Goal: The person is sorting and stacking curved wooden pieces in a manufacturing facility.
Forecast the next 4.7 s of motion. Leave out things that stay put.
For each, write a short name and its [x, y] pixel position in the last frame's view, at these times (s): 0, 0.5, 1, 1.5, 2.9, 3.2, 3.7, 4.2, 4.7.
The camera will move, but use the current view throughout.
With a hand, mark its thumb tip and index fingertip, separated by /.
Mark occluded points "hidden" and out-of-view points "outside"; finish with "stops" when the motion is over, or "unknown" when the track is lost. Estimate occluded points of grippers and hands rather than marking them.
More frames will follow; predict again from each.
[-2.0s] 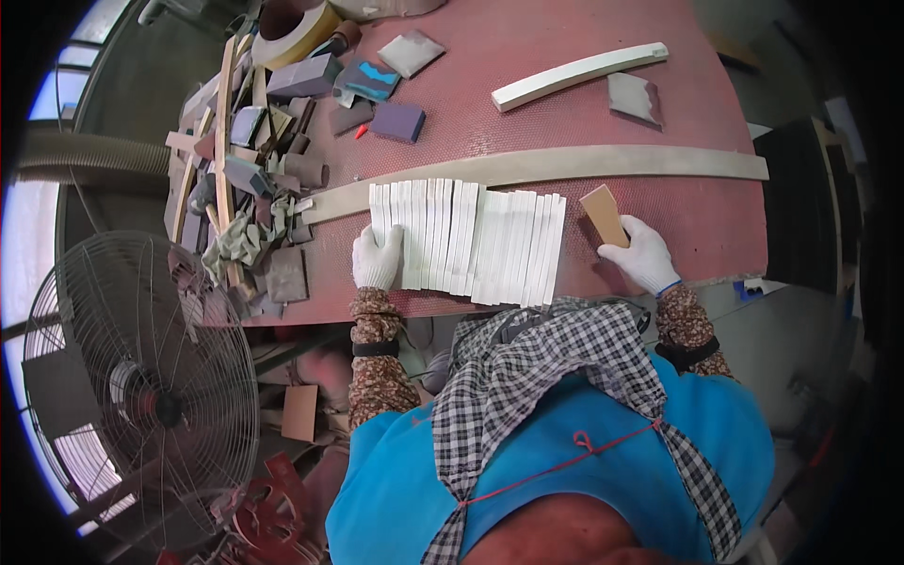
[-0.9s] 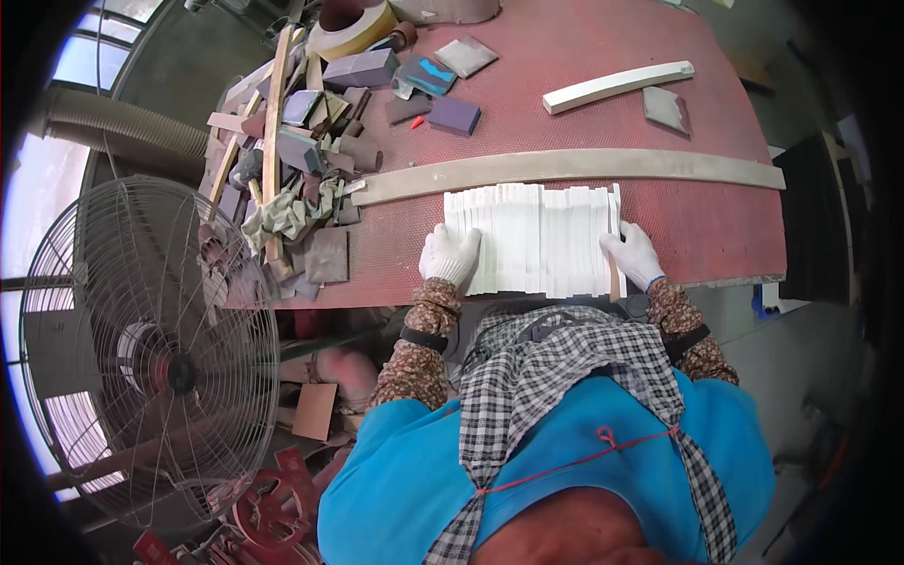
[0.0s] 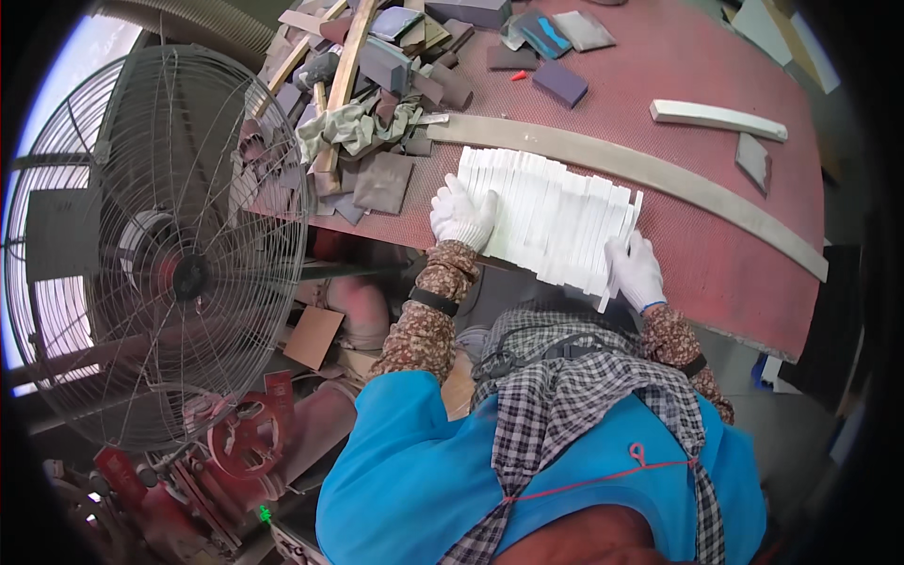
row of white-edged wooden pieces: [545, 223] [543, 213] [517, 197] [517, 197] [506, 195] [504, 190] [512, 195] stops
single curved wooden piece: [621, 251] [615, 244] [602, 223] [612, 225] [590, 222] hidden hidden hidden hidden
left hand: [491, 197]/[447, 180] [481, 194]/[451, 189] [435, 186]/[410, 188] [427, 203]/[400, 210] [534, 271]/[499, 265] [550, 244]/[507, 253] [533, 241]/[493, 249] [417, 230]/[412, 211] [464, 224]/[431, 231]
right hand: [615, 242]/[630, 236] [614, 235]/[616, 235] [600, 222]/[599, 222] [610, 214]/[611, 231] [596, 208]/[599, 218] stops

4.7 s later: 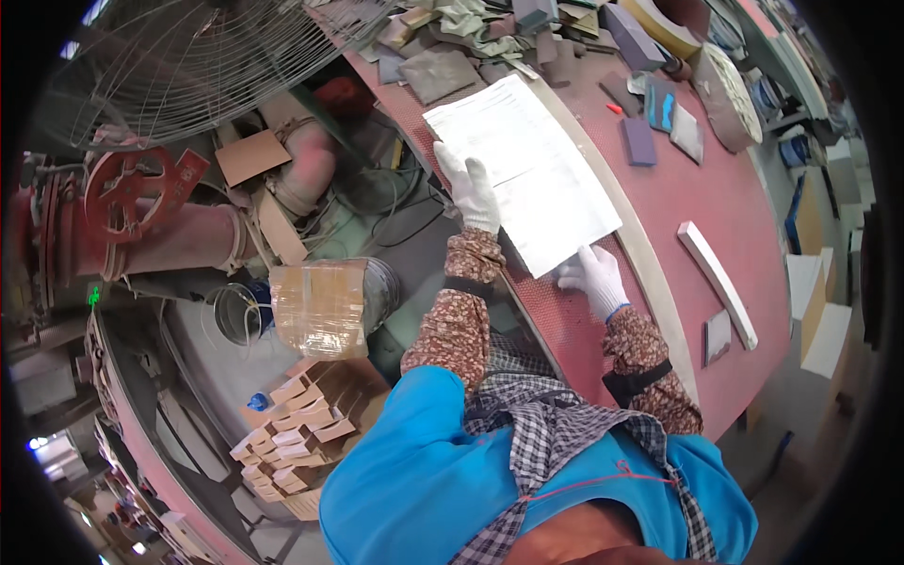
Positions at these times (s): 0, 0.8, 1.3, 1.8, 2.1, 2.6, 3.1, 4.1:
row of white-edged wooden pieces: [525, 175] [530, 165] [522, 163] [513, 165] [508, 165] [513, 161] [527, 161] [507, 185]
left hand: [476, 159]/[438, 145] [454, 115]/[444, 110] [465, 120]/[451, 113] [470, 117]/[437, 106] [474, 124]/[431, 119] [465, 118]/[427, 109] [486, 117]/[466, 111] [382, 411]/[392, 417]
right hand: [582, 242]/[572, 253] [568, 245]/[560, 252] [573, 246]/[565, 253] [580, 252]/[571, 260] [580, 253]/[572, 263] [579, 260]/[569, 264] [575, 254]/[567, 256] [553, 265]/[556, 255]

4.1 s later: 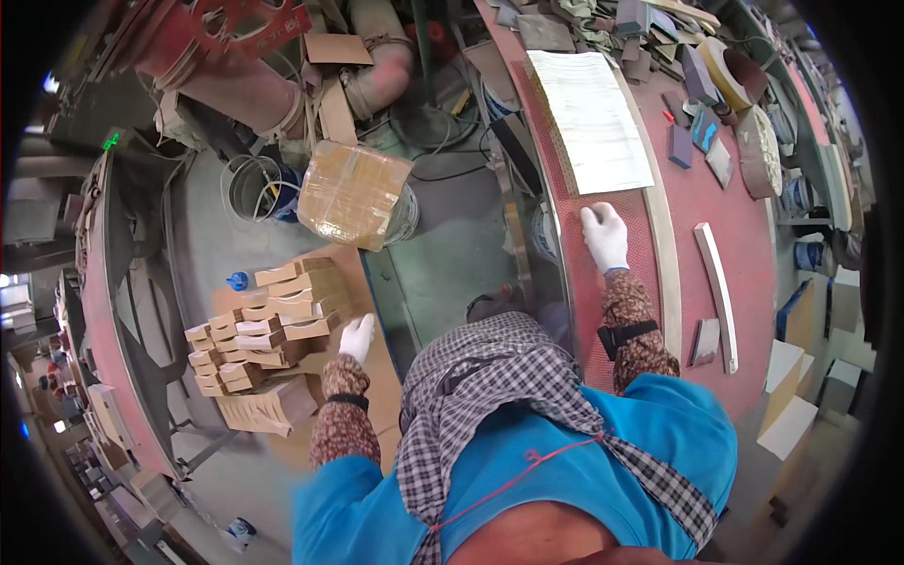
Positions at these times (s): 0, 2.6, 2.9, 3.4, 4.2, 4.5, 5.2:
left hand: [371, 313]/[375, 326] [350, 443]/[360, 441] [303, 435]/[313, 433] [276, 383]/[292, 384] [284, 370]/[302, 373] [283, 363]/[300, 368] [289, 364]/[315, 364]
right hand: [585, 212]/[589, 209] [361, 304]/[378, 295] [347, 303]/[366, 298] [353, 345]/[360, 352] [311, 363]/[315, 349] [302, 367]/[305, 353] [310, 351]/[311, 342]

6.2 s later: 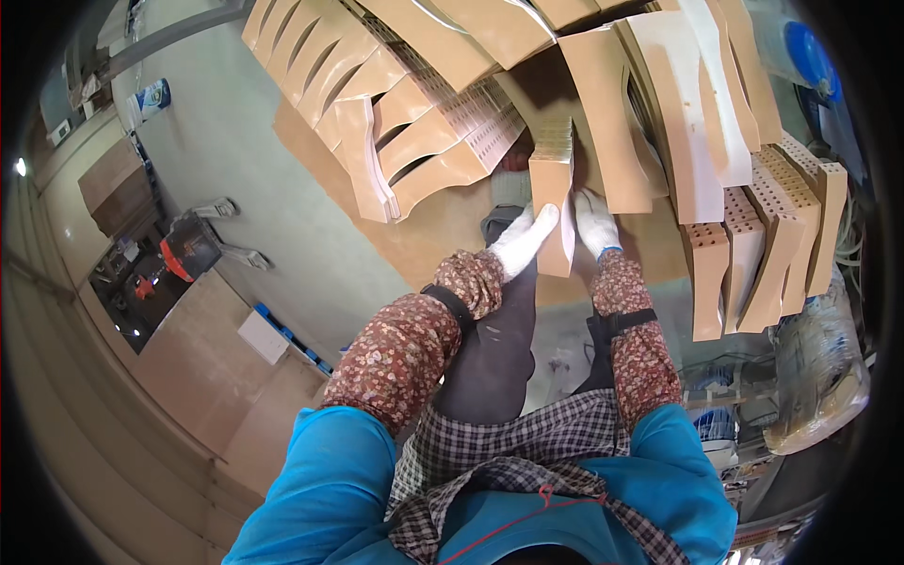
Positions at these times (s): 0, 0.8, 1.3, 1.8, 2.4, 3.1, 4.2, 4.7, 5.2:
stack of curved wooden pieces: [552, 205] [554, 203] [545, 211] [530, 209] [529, 213] [518, 210] [601, 376] [599, 516] [601, 502]
left hand: [552, 211]/[550, 203] [558, 203]/[551, 176] [551, 221]/[546, 181] [533, 219]/[533, 185] [535, 218]/[535, 190] [532, 158]/[548, 166] [583, 284]/[595, 288] [680, 499]/[670, 481] [650, 473]/[642, 452]
right hand: [575, 192]/[580, 195] [567, 184]/[578, 166] [559, 191]/[567, 175] [550, 189]/[551, 182] [573, 202]/[572, 201] [545, 226]/[550, 201] [594, 471]/[633, 406] [594, 507]/[645, 493] [596, 510]/[629, 497]

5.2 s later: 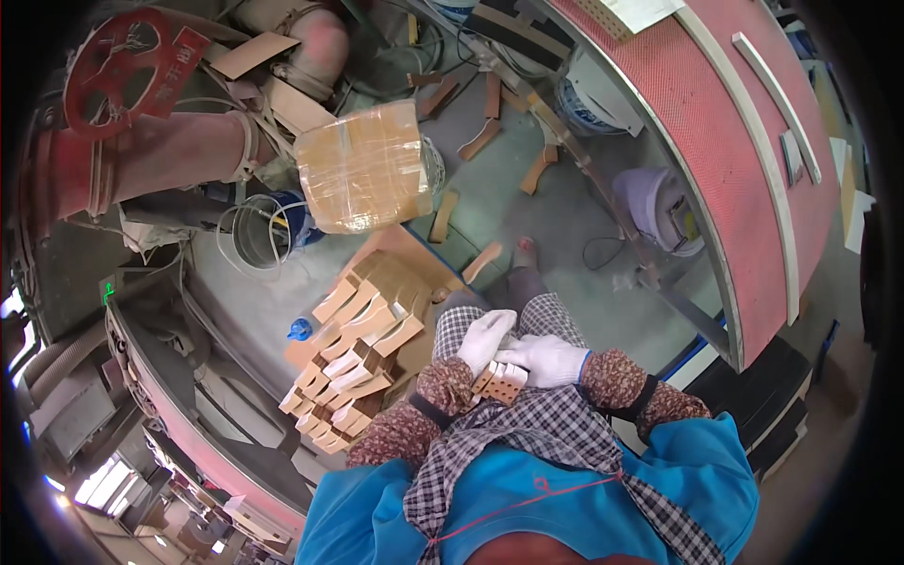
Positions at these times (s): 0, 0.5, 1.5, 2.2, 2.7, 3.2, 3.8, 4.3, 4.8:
stack of curved wooden pieces: [500, 380] [517, 350] [685, 94] [684, 81] [684, 81] hidden hidden hidden hidden
small bunch of curved wooden pieces: [445, 218] [445, 218] [445, 218] [445, 218] [445, 218] [445, 218] [466, 215] stops
curved wooden piece: [549, 150] [549, 150] [549, 150] [549, 150] [549, 150] [549, 150] [549, 150] [545, 128] [551, 143]
left hand: [508, 316]/[515, 315] [509, 294]/[523, 307] [442, 250]/[462, 259] [424, 240]/[445, 246] [486, 250]/[493, 256] [506, 237]/[483, 214] [482, 221]/[465, 207] [447, 217]/[427, 205] [463, 224]/[453, 211]
right hand: [515, 380]/[492, 358] [533, 355]/[502, 328] [706, 117]/[699, 65] [662, 154]/[660, 128] [618, 204]/[621, 196] [602, 150]/[605, 145] [582, 142]/[575, 153] [542, 149]/[550, 135] [547, 157]/[553, 150]

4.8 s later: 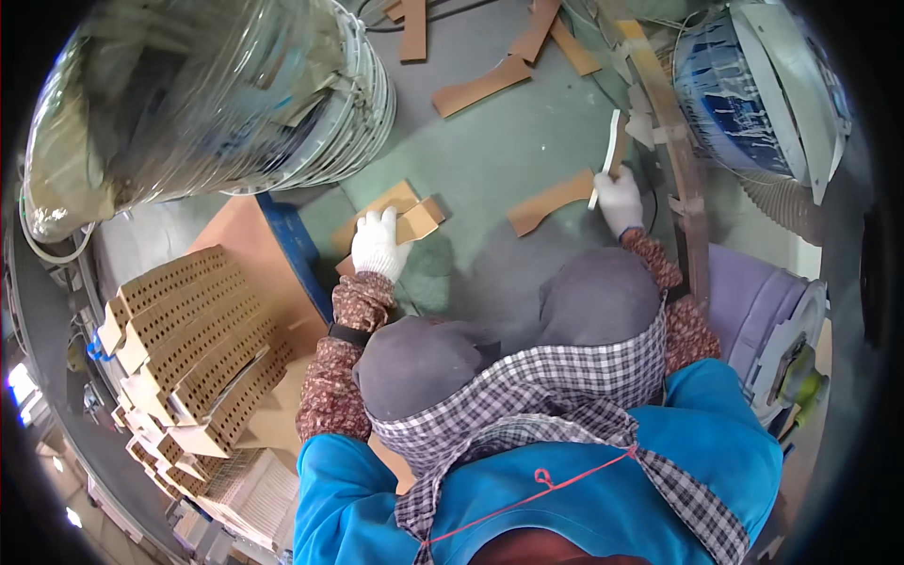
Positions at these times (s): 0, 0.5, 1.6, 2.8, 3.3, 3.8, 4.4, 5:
small bunch of curved wooden pieces: [395, 222] [388, 220] [454, 210] [445, 198] [441, 200] [441, 202] [455, 214] [456, 191]
curved wooden piece: [610, 155] [535, 204] [489, 199] hidden hidden hidden hidden hidden
curved wooden piece: [551, 202] [533, 224] [503, 186] hidden hidden hidden hidden hidden
curved wooden piece: [535, 28] [535, 28] [535, 28] [544, 17] [489, 35] [462, 115] [439, 139] hidden
curved wooden piece: [482, 88] [482, 88] [482, 88] [482, 88] [482, 88] [482, 88] [441, 148] hidden
curved wooden piece: [572, 47] [572, 47] [572, 47] [572, 47] [572, 47] [572, 47] [572, 47] [560, 22]
left hand: [405, 241]/[393, 212] [400, 242]/[389, 220] [469, 200]/[471, 193] [447, 227]/[427, 194] [453, 222]/[432, 204] [452, 224]/[430, 200] [455, 224]/[449, 203] [458, 223]/[444, 180]
right hand: [599, 175]/[607, 169] [571, 205]/[555, 179] [504, 203]/[489, 199] [524, 39]/[551, 35] [526, 57]/[524, 41] [496, 107]/[500, 101] [481, 153]/[475, 139] [558, 49]/[577, 36]

